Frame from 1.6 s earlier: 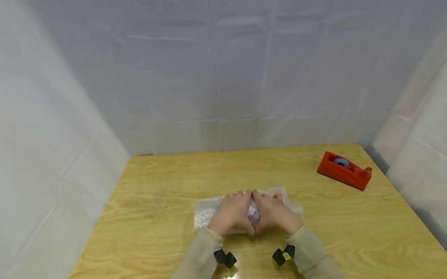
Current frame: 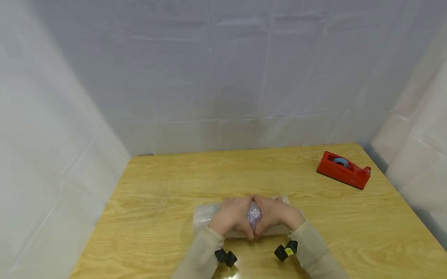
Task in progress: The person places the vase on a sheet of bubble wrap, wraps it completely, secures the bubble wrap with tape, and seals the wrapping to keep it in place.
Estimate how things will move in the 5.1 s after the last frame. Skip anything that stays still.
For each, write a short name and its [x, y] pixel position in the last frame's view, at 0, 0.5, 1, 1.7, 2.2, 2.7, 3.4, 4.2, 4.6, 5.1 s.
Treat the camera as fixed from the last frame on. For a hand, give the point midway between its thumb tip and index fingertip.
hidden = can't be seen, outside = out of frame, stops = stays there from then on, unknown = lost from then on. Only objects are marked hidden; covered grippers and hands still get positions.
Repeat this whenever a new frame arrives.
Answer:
left hand: [246, 217] [245, 216] [246, 213] [245, 214] [247, 214] [246, 208] [246, 204] [244, 210] [243, 215] [243, 214]
right hand: [244, 216] [246, 215] [245, 214] [245, 215] [244, 210] [242, 207] [245, 206] [245, 206] [245, 212] [243, 210]

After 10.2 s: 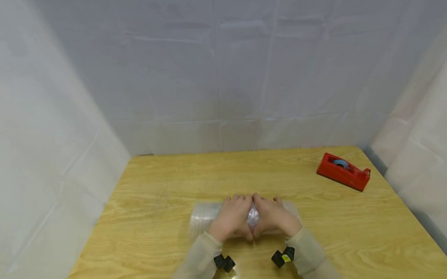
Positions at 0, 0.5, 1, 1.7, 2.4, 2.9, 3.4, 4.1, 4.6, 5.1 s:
purple vase in bubble wrap: [245, 219] [246, 218] [245, 218] [246, 216] [246, 213] [244, 211] stops
left hand: [246, 215] [245, 214] [246, 212] [247, 211] [245, 210] [243, 210] [243, 205] [242, 207] [243, 208] [245, 205]
right hand: [245, 215] [242, 213] [243, 213] [245, 211] [245, 207] [250, 198] [248, 204] [249, 201] [244, 209] [243, 205]

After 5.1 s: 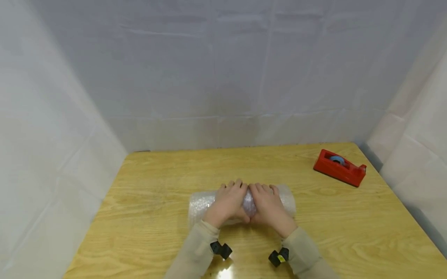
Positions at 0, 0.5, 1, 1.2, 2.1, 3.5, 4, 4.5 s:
right hand: [241, 201] [243, 203] [241, 204] [242, 204] [245, 204] [243, 198] [250, 203] [243, 210]

